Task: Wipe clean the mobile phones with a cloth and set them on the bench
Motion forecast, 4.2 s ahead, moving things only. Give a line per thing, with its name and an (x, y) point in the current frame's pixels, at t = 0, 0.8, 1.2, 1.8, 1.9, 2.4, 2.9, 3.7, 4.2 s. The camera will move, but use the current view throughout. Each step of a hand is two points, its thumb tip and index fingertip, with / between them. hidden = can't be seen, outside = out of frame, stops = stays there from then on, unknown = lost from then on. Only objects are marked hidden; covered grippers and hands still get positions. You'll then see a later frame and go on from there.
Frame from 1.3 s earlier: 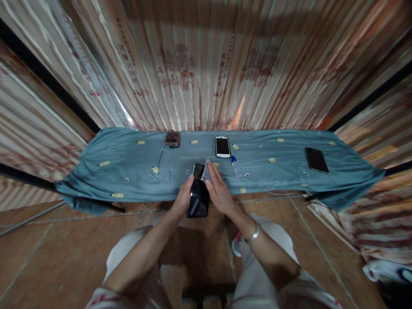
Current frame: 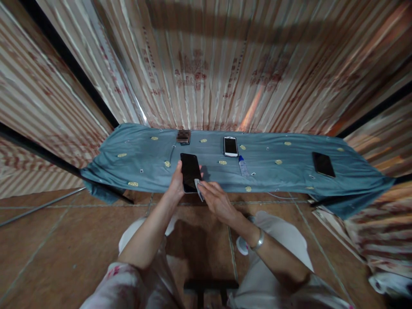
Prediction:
large black smartphone: (191, 173) (195, 173) (200, 174) (208, 197) (208, 195) (206, 187) (201, 178) (185, 170) (184, 172)
small grey cleaning cloth: (198, 189) (191, 192) (194, 182) (205, 170) (208, 170) (214, 171) (209, 179) (200, 190) (194, 185)
left hand: (181, 161)/(197, 162) (178, 164)/(200, 170) (186, 166)/(204, 173) (208, 174)/(215, 181) (209, 175)/(215, 184) (205, 172)/(212, 179) (195, 164)/(203, 166) (173, 160)/(188, 157) (174, 162)/(190, 162)
right hand: (205, 194)/(194, 185) (194, 199)/(185, 188) (198, 189)/(189, 181) (209, 173)/(201, 165) (212, 172)/(205, 163) (216, 170)/(211, 163) (208, 175)/(204, 178) (200, 187)/(195, 186) (198, 189)/(191, 180)

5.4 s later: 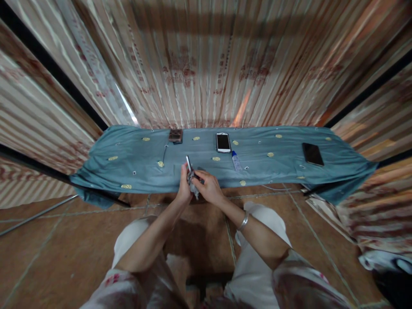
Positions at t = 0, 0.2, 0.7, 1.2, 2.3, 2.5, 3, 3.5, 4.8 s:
large black smartphone: (191, 171) (197, 177) (204, 200) (205, 194) (188, 175) (185, 176) (190, 177) (198, 176) (222, 145)
small grey cleaning cloth: (193, 184) (196, 182) (198, 172) (206, 171) (197, 194) (195, 207) (197, 206) (207, 203) (225, 159)
left hand: (184, 164)/(193, 164) (192, 168)/(199, 168) (208, 177)/(208, 172) (205, 175)/(211, 180) (181, 163)/(192, 164) (177, 163)/(192, 164) (183, 165)/(197, 164) (188, 164)/(203, 164) (175, 169)/(185, 167)
right hand: (192, 179)/(188, 174) (195, 175)/(193, 166) (202, 170)/(198, 162) (206, 165)/(210, 175) (197, 185)/(196, 190) (196, 200)/(194, 203) (201, 195)/(201, 196) (209, 192)/(210, 195) (228, 151)/(227, 151)

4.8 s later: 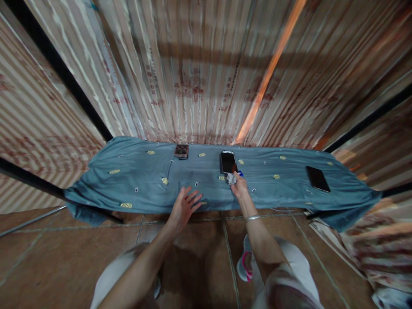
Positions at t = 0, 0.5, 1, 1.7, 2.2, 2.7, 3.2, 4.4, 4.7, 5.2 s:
small grey cleaning cloth: (231, 179) (231, 178) (230, 177) (206, 194) (200, 196) (204, 200) (203, 200) (208, 206) (206, 201) (199, 192)
clear spray bottle with blue cap: (241, 174) (241, 174) (241, 174) (241, 174) (241, 174) (241, 174) (241, 174) (241, 174) (242, 177) (224, 197)
left hand: (183, 188)/(192, 186) (182, 190)/(192, 189) (182, 190)/(191, 190) (197, 190)/(203, 191) (199, 192)/(198, 198) (203, 194)/(204, 197) (199, 196)/(202, 199) (207, 200)/(208, 200) (201, 196)/(204, 194) (190, 188)/(197, 183)

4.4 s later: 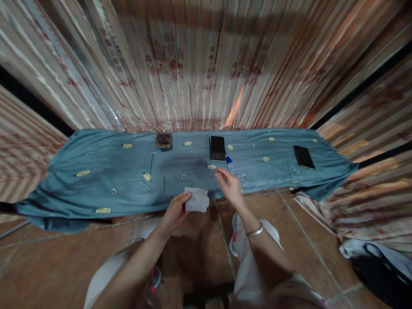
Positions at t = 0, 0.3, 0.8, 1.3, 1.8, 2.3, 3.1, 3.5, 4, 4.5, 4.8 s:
small grey cleaning cloth: (196, 200) (194, 195) (186, 186) (185, 189) (185, 191) (188, 192) (195, 189) (202, 184) (204, 194) (205, 191) (210, 181)
clear spray bottle with blue cap: (232, 167) (230, 165) (209, 190) (194, 192) (195, 194) (225, 172) (231, 169) stops
brown checkered flip phone: (164, 140) (164, 140) (164, 140) (164, 140) (164, 140) (164, 140) (164, 140) (164, 140) (163, 141) (170, 161) (176, 179)
left hand: (195, 194)/(196, 194) (188, 190)/(192, 188) (176, 183)/(183, 176) (181, 185)/(186, 182) (182, 186)/(189, 183) (180, 188)/(186, 183) (191, 181)/(194, 180) (187, 170)/(187, 166) (173, 146)/(151, 136) unknown
right hand: (215, 174)/(214, 170) (227, 164)/(229, 161) (208, 181)/(202, 172) (196, 197)/(189, 177) (195, 197)/(186, 183) (219, 173)/(223, 165) (199, 177)/(189, 181) (200, 178)/(197, 176) (202, 185)/(194, 187) (206, 178)/(197, 183) (213, 171)/(207, 172)

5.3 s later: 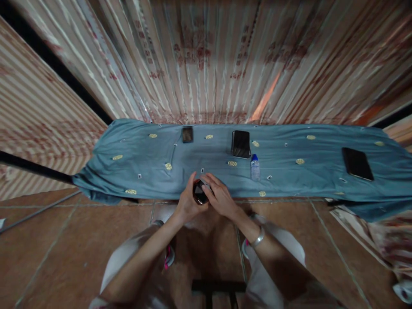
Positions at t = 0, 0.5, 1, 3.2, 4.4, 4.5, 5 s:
small grey cleaning cloth: (206, 187) (205, 183) (200, 185) (191, 191) (194, 182) (191, 184) (197, 176)
brown checkered flip phone: (200, 193) (197, 192) (196, 194) hidden (189, 180) (188, 180) (194, 186)
left hand: (208, 202)/(196, 172) (184, 181)/(194, 180) (194, 188)/(201, 186) (191, 187)/(197, 182) (186, 175)/(195, 171) (186, 177)/(194, 171) (193, 178)/(199, 172)
right hand: (204, 186)/(199, 177) (204, 184)/(197, 176) (197, 195)/(195, 175) (191, 199)/(186, 182) (191, 192)/(195, 171) (188, 197)/(191, 174) (199, 181)/(194, 167)

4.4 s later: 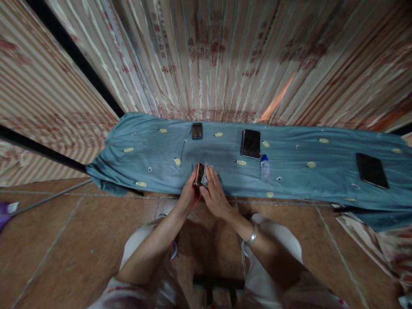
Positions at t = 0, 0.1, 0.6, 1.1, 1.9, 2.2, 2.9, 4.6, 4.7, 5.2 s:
small grey cleaning cloth: (205, 178) (202, 179) (207, 171) (210, 176) (214, 178) (214, 177) (204, 189) (211, 182) stops
brown checkered flip phone: (200, 175) (198, 175) (205, 182) (205, 179) (209, 175) (208, 179) (197, 176) hidden (210, 191) (209, 193)
left hand: (196, 170)/(205, 167) (196, 172)/(204, 167) (204, 173)/(210, 168) (202, 172)/(209, 169) (210, 175)/(211, 166) (207, 175)/(210, 168) (190, 170)/(196, 171) unknown
right hand: (201, 187)/(206, 167) (198, 191)/(202, 169) (210, 177)/(205, 163) (214, 176)/(208, 165) (210, 178)/(207, 172) (209, 177)/(207, 173) (205, 188)/(201, 188) (214, 175)/(214, 173) (214, 174)/(214, 174) (217, 182)/(206, 173)

